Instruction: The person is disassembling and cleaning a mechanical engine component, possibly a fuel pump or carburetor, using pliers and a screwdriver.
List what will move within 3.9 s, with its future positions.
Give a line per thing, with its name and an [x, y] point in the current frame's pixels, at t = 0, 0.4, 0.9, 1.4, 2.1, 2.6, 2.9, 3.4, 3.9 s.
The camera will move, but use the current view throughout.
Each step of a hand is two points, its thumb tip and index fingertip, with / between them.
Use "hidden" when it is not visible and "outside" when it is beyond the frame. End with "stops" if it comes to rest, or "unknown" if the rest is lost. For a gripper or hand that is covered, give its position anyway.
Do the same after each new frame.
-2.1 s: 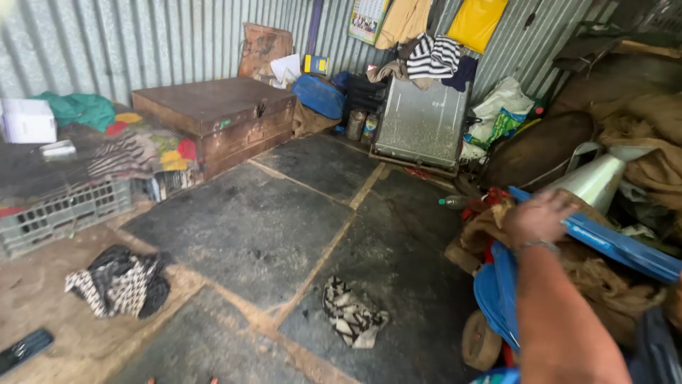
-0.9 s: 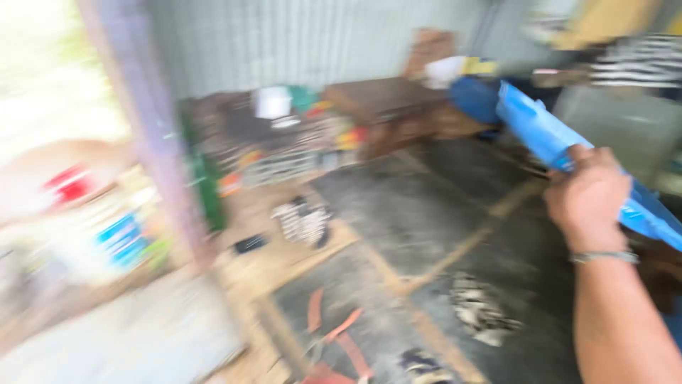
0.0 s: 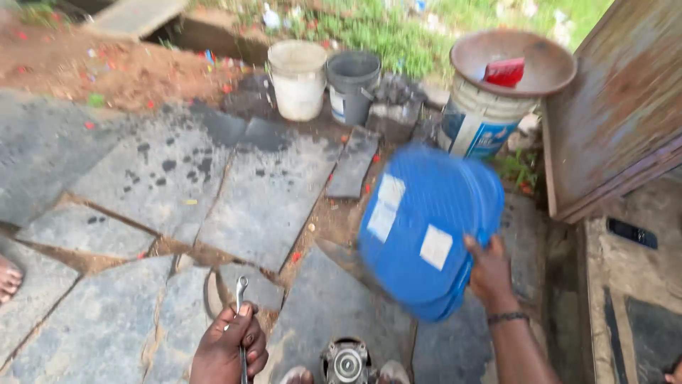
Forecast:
blue square plastic lid: [429, 231] [391, 223] [405, 245] [413, 247] stops
small steel wrench: [242, 325] [234, 289] [247, 281] [277, 278] [340, 284] [403, 286] [433, 279] [401, 343] [643, 367]
metal valve half with round piston: [346, 363] [346, 363] [346, 363] [346, 363] [346, 363] [346, 363] [346, 363] [346, 363] [343, 312]
left hand: [247, 305]/[253, 310] [244, 298]/[252, 303] [252, 300]/[260, 303] [285, 288]/[288, 285] [326, 291]/[335, 288] [282, 282]/[294, 279] [281, 283]/[299, 281] [330, 331]/[316, 291] [337, 319]/[352, 281]
right hand: [466, 245]/[470, 234] [404, 280]/[401, 278] [423, 304]/[418, 301] [379, 251]/[377, 254] [335, 292]/[324, 283] [401, 303]/[397, 297] [430, 290]/[427, 284] [401, 322]/[391, 317] [618, 361]/[620, 360]

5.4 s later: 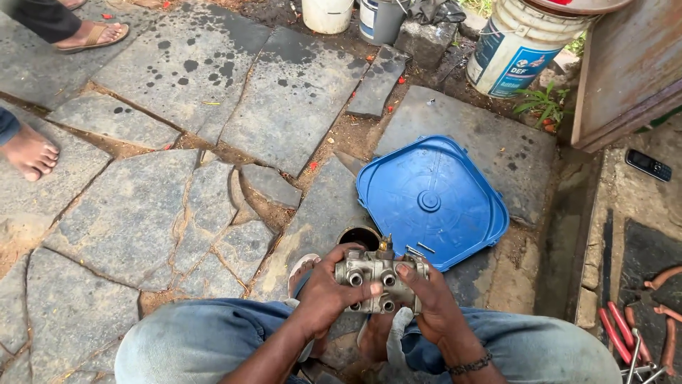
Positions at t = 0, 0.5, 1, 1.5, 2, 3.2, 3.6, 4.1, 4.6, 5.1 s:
metal valve half with round piston: [358, 283] [365, 280] [361, 273] [352, 268] [350, 274] [348, 277] [347, 276] [347, 279] [320, 244] [320, 242]
metal valve half with square face and brass fitting: [403, 284] [408, 281] [408, 281] [413, 279] [421, 284] [420, 287] [418, 287] [422, 294] [416, 277] [381, 261]
left hand: [378, 288]/[367, 252] [379, 276]/[362, 250] [379, 278]/[365, 246] [348, 263]/[360, 233] [319, 266]/[363, 238] [323, 268]/[365, 242] [321, 267]/[362, 240] [313, 269]/[361, 243] [296, 235]/[326, 217] [293, 231]/[322, 212]
right hand: [404, 269]/[394, 262] [406, 266]/[401, 263] [414, 265]/[405, 264] [441, 263]/[427, 263] [459, 272]/[427, 257] [454, 276]/[427, 263] [451, 274]/[426, 263] [455, 282]/[407, 266] [427, 266]/[404, 260] [392, 257]/[383, 252]

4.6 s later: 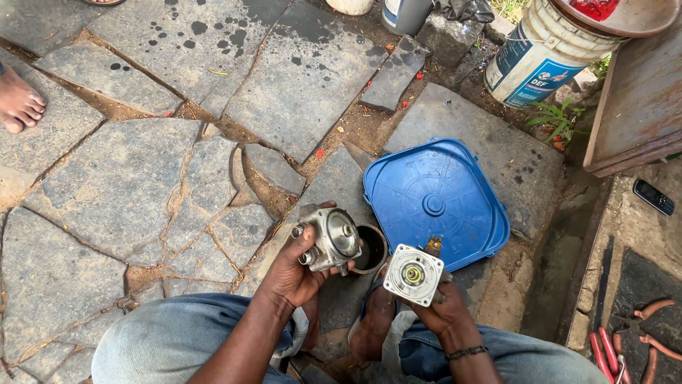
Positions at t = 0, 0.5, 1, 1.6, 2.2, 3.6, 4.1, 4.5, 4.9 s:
metal valve half with round piston: [329, 238] [329, 235] [329, 230] [329, 232] [329, 234] [407, 231] [391, 228] [386, 230] [386, 224]
metal valve half with square face and brass fitting: [415, 275] [376, 254] [368, 249] [365, 246] [368, 246] hidden hidden hidden hidden
black rubber O-ring: hidden hidden hidden hidden hidden [420, 235] [404, 231] [402, 236] [437, 218]
left hand: [308, 229]/[335, 210] [306, 225]/[332, 204] [306, 221]/[332, 201] [311, 223]/[333, 200] [308, 227]/[332, 206] [386, 189]/[422, 196] [370, 191]/[407, 201] [369, 192]/[405, 203] [361, 185]/[405, 197]
right hand: [428, 265]/[404, 257] [389, 251]/[379, 245] [378, 242]/[373, 235] [361, 244]/[374, 244] [382, 245]/[388, 249] [442, 215]/[445, 206] [423, 216]/[429, 207] [420, 217]/[425, 211] [464, 209]/[458, 209]

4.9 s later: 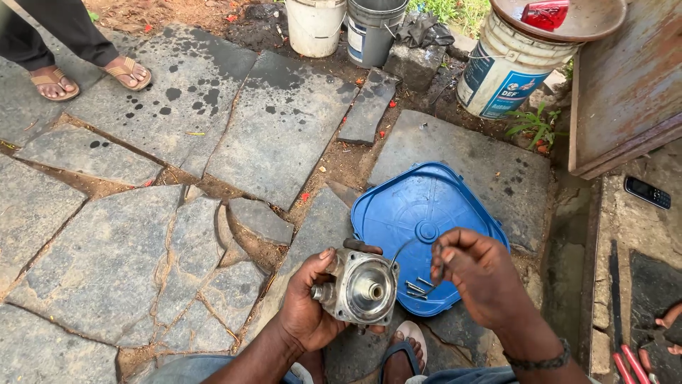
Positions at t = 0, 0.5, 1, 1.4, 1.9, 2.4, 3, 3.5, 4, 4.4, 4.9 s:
black rubber O-ring: [418, 267] [422, 253] [425, 258] [457, 243] [460, 242] [444, 291] hidden hidden hidden hidden hidden
left hand: [327, 249]/[378, 252] [326, 247]/[378, 252] [327, 246]/[376, 249] [322, 243]/[369, 247] [320, 249]/[367, 253] [314, 255]/[360, 258] [322, 253]/[372, 254] [330, 258]/[372, 260] [334, 257]/[373, 254] [321, 250]/[371, 251] [321, 253]/[372, 251]
right hand: [444, 254]/[439, 255] [460, 245]/[451, 248] [463, 251]/[454, 251] [494, 240]/[488, 241] [480, 245]/[480, 250] [454, 288]/[452, 290] [415, 295]/[415, 257] [377, 312]/[386, 286] [383, 309]/[391, 285] [386, 307]/[390, 273] [386, 317]/[391, 269]

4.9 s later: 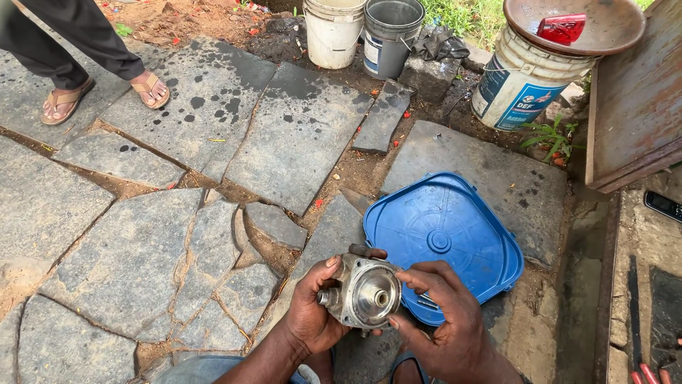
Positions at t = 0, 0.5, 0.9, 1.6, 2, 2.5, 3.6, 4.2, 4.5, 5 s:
metal valve half with round piston: [363, 291] [366, 277] [384, 273] [393, 286] [401, 290] [406, 296] [421, 270] [403, 250] [403, 255] [412, 268]
orange-handled long-nose pliers: outside outside outside outside outside outside hidden [446, 346] [444, 349] [434, 352]
left hand: [333, 253]/[382, 254] [335, 252]/[362, 246] [368, 260]/[382, 244] [382, 256]/[395, 255] [391, 261]/[398, 262] [409, 287]/[405, 264] [417, 252]/[419, 236] [406, 248]/[405, 223] [409, 251]/[409, 225] [421, 272]/[421, 236]
right hand: [394, 318]/[401, 271] [502, 332]/[512, 301] outside outside outside outside unknown

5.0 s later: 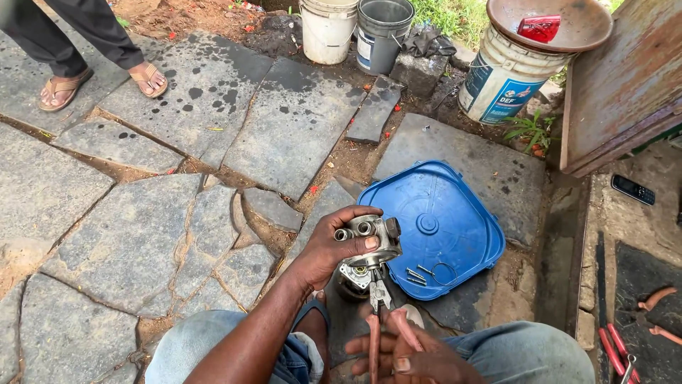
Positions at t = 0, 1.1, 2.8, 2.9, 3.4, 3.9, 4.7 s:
metal valve half with round piston: [369, 241] [368, 245] [379, 255] [388, 254] [398, 259] [431, 289] [342, 239]
orange-handled long-nose pliers: [383, 311] [381, 317] hidden hidden hidden hidden outside
left hand: [375, 243]/[379, 214] [382, 246]/[377, 222] [372, 224]/[379, 228] [373, 220]/[388, 230] [400, 253]/[399, 233] [434, 325]/[425, 251] [347, 239]/[341, 230]
right hand: [401, 340]/[367, 316] [384, 362]/[367, 336] [671, 366]/[678, 355] [552, 319]/[561, 290] [443, 276]/[428, 238] [465, 255]/[420, 245] outside

